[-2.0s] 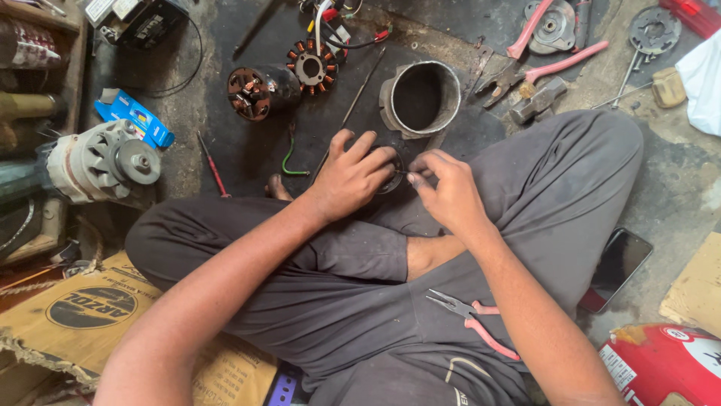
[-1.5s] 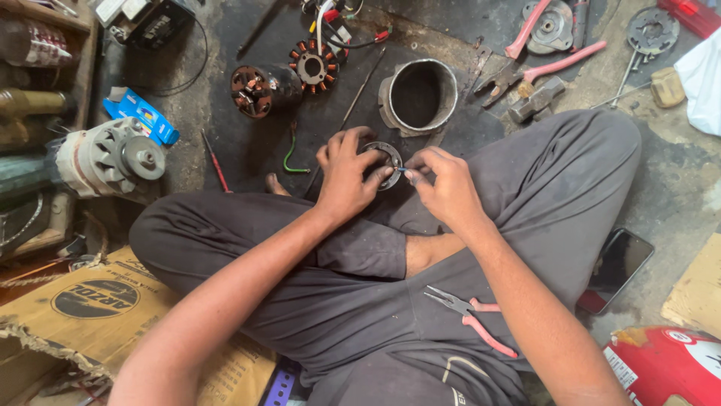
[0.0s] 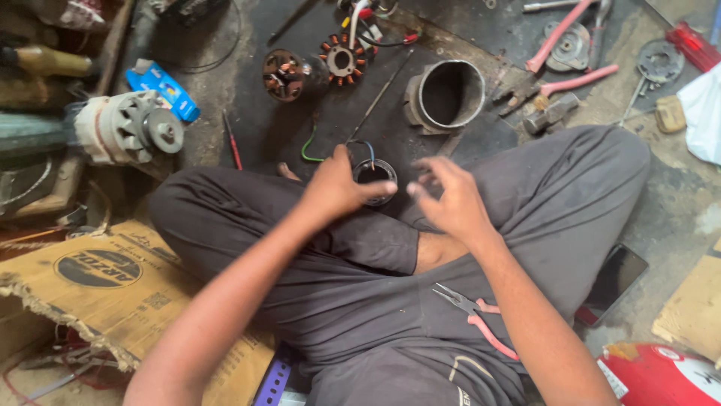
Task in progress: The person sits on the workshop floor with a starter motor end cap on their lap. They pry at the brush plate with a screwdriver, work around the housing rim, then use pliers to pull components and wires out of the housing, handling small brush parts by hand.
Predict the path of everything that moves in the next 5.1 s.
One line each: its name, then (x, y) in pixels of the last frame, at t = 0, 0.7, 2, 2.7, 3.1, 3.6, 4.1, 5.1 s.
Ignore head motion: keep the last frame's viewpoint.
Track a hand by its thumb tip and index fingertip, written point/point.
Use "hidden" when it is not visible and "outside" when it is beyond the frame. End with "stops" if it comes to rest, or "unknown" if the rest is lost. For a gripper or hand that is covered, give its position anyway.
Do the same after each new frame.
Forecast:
dark cylindrical motor housing with wire: (374, 180) (424, 207) (477, 258) (482, 263) (485, 267) stops
pink-handled combination pliers: (543, 77) (543, 77) (544, 76) (654, 122) (541, 365) (523, 327) (529, 331) (544, 332)
left hand: (396, 183)/(352, 154) (401, 184)/(409, 179) (455, 237)/(461, 236) (459, 246)/(465, 239) (458, 250)/(463, 243) (456, 252)/(464, 245) (453, 256)/(463, 249) (456, 259)/(465, 249)
right hand: (402, 182)/(407, 153) (422, 237)/(420, 165) (526, 63)/(497, 17) (624, 173)/(613, 126) outside/(534, 372) (589, 373)/(494, 308) (585, 373)/(507, 326) (577, 390)/(541, 357)

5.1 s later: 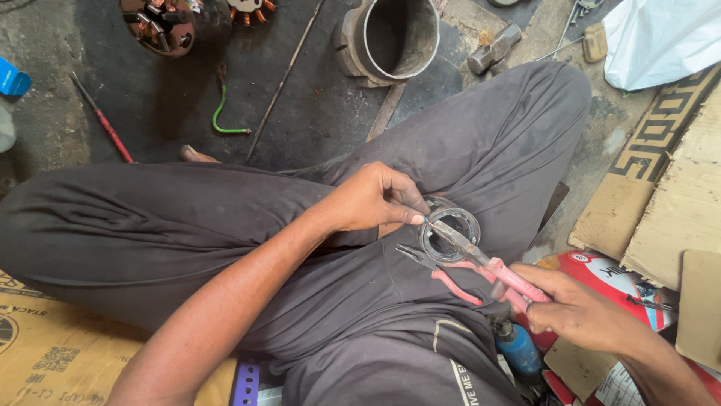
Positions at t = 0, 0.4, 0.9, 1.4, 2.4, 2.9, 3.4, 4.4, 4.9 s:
pink-handled combination pliers: (496, 268) (498, 263) (490, 295) (484, 288) (507, 274) (508, 294) (498, 297) (515, 298) (500, 295)
left hand: (419, 224)/(426, 211) (418, 217)/(419, 213) (420, 228)/(424, 218) (415, 231)/(421, 221) (423, 238)/(425, 226) (422, 242)/(424, 232) stops
right hand: (533, 317)/(499, 295) (526, 313)/(510, 276) (557, 351)/(479, 301) (544, 328)/(459, 275) (564, 314)/(526, 275) (553, 351)/(515, 294) (535, 354)/(498, 295) (564, 361)/(512, 297) (556, 352)/(496, 294)

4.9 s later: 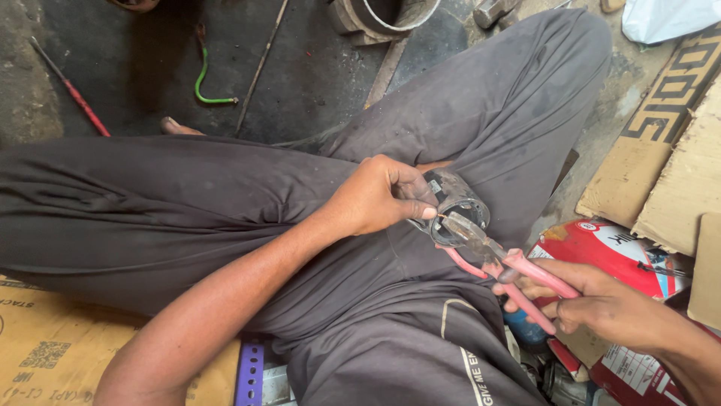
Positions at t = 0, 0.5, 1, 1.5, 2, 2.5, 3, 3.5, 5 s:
pink-handled combination pliers: (508, 266) (511, 258) (508, 258) (509, 241) (514, 264) (509, 259) (510, 258) (514, 244) (511, 248)
left hand: (430, 216)/(431, 204) (431, 217)/(432, 205) (431, 219)/(431, 205) (431, 196)/(430, 191) (432, 204)/(432, 194) (431, 215)/(430, 204) (432, 217)/(430, 204) (435, 209)/(430, 198) (428, 207)/(432, 192)
right hand: (567, 322)/(504, 266) (553, 309)/(508, 258) (552, 319)/(508, 271) (548, 286)/(517, 240) (581, 313)/(519, 260) (571, 302)/(510, 261) (560, 319)/(506, 268) (557, 284)/(520, 239) (546, 291)/(507, 242)

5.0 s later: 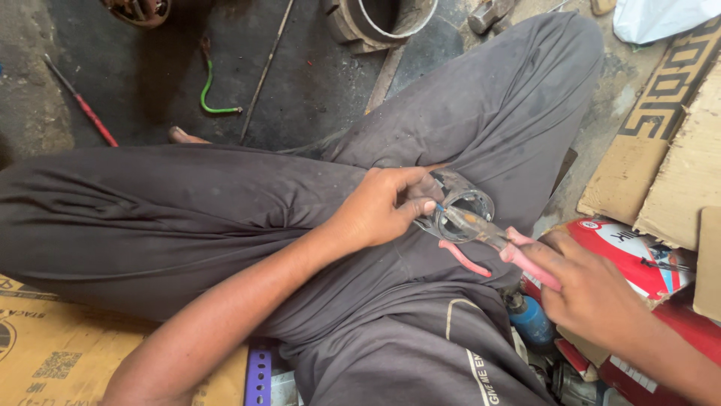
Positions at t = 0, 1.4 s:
right hand: (551, 289)/(509, 242) (581, 298)/(524, 249)

